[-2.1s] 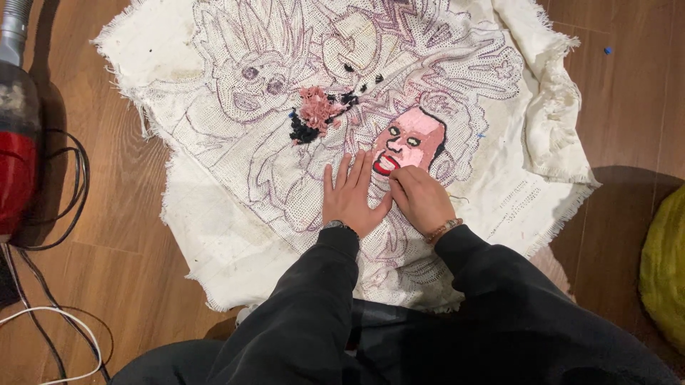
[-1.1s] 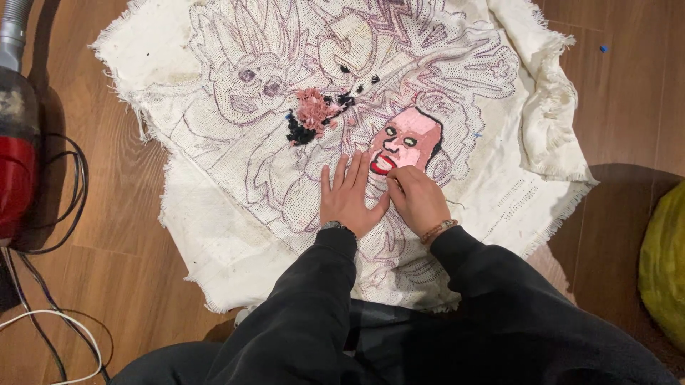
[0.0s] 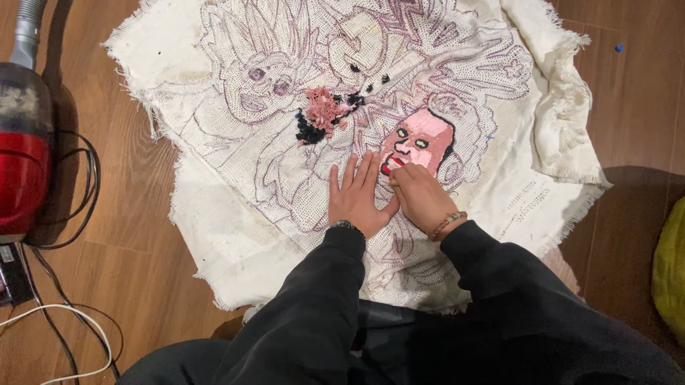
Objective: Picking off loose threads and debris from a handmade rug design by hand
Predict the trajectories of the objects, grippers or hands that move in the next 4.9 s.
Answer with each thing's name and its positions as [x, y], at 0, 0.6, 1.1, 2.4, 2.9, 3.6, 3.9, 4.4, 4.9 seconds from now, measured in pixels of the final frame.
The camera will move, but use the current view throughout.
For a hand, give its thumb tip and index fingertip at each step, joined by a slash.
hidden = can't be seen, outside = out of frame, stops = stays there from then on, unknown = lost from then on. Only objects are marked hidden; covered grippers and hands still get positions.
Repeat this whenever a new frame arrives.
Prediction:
small wooden-handled pick tool: hidden [437, 153] [397, 114] hidden hidden hidden hidden hidden hidden
right hand: [394, 184]/[393, 179] [417, 160]/[420, 155] [380, 122]/[380, 107] [402, 183]/[399, 177] [397, 188]/[395, 181] stops

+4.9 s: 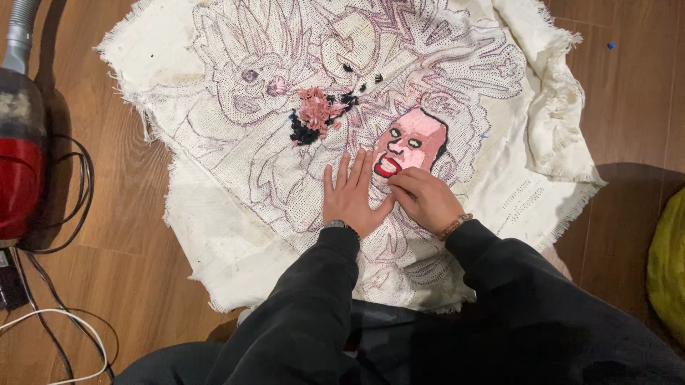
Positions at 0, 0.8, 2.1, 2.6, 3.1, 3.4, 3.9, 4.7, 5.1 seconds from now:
small wooden-handled pick tool: hidden hidden [439, 185] [399, 136] hidden hidden hidden [447, 184] hidden
right hand: [392, 190]/[387, 180] [393, 188]/[388, 180] [387, 186]/[388, 182] [377, 134]/[379, 131] [393, 176]/[393, 168] [389, 182]/[393, 179] [389, 185]/[394, 182] stops

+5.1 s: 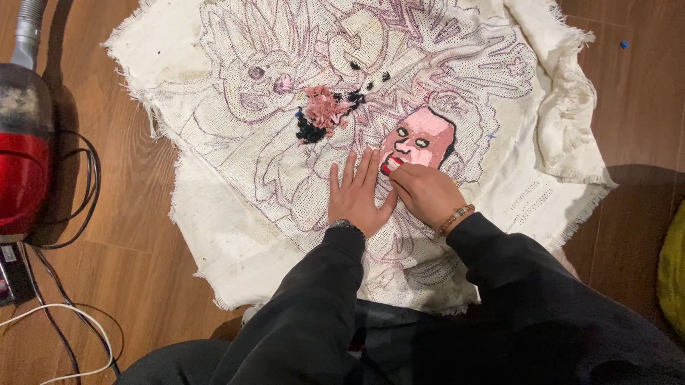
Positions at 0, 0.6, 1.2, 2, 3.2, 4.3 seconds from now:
small wooden-handled pick tool: hidden hidden [418, 172] [419, 171] [453, 174] [452, 172]
left hand: [395, 193]/[377, 150] [394, 186]/[379, 155] [381, 181]/[379, 180] [380, 181]/[386, 178] [388, 188]/[383, 158] [389, 188]/[385, 158]
right hand: [394, 186]/[400, 184] [396, 181]/[397, 175] [405, 173]/[405, 171] [403, 170]/[404, 169] [393, 176]/[396, 175] [392, 174]/[397, 175]

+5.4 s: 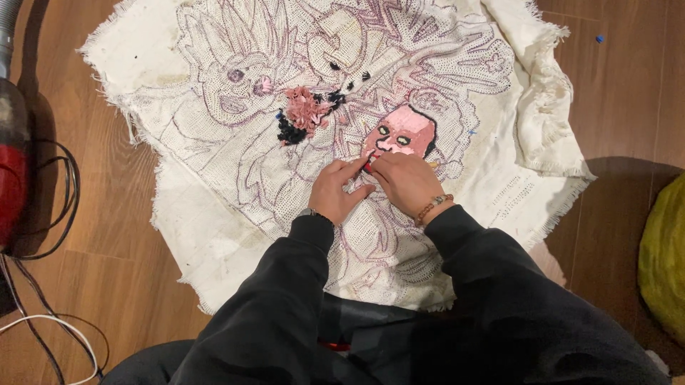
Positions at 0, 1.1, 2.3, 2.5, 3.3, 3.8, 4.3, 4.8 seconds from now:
small wooden-handled pick tool: [431, 165] [430, 162] [427, 160] [423, 158] [405, 151] stops
left hand: [371, 187]/[367, 157] [371, 187]/[367, 157] [369, 189]/[366, 158] [369, 188]/[366, 157] [367, 182]/[362, 178] stops
right hand: [373, 173]/[378, 172] [373, 175]/[378, 176] [372, 179]/[377, 180] [372, 177]/[377, 175] [392, 154]/[388, 153] stops

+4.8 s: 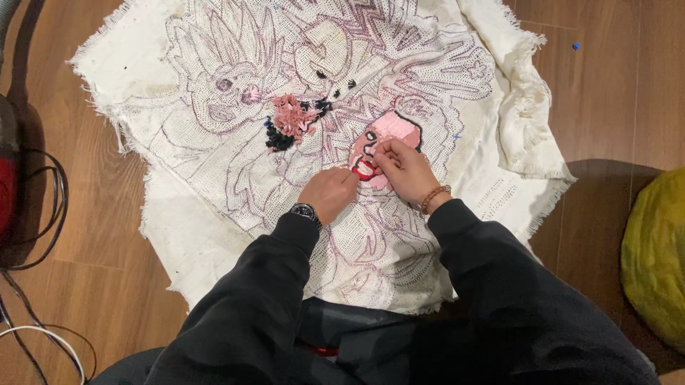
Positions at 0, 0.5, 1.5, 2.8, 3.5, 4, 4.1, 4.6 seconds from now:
small wooden-handled pick tool: [393, 157] [392, 158] [402, 158] [394, 196] [398, 192] [386, 199] [382, 200] [378, 202]
left hand: [356, 188]/[353, 181] [354, 186]/[348, 186] [344, 195]/[351, 178] [307, 150]/[308, 129] [353, 200]/[349, 198] [332, 170]/[332, 146] [357, 193]/[357, 160] [367, 207]/[363, 162]
right hand: [379, 158]/[375, 157] [378, 159]/[376, 158] [387, 157]/[384, 156] [381, 200]/[382, 198] [383, 199]/[384, 194] [372, 201]/[370, 196] stops

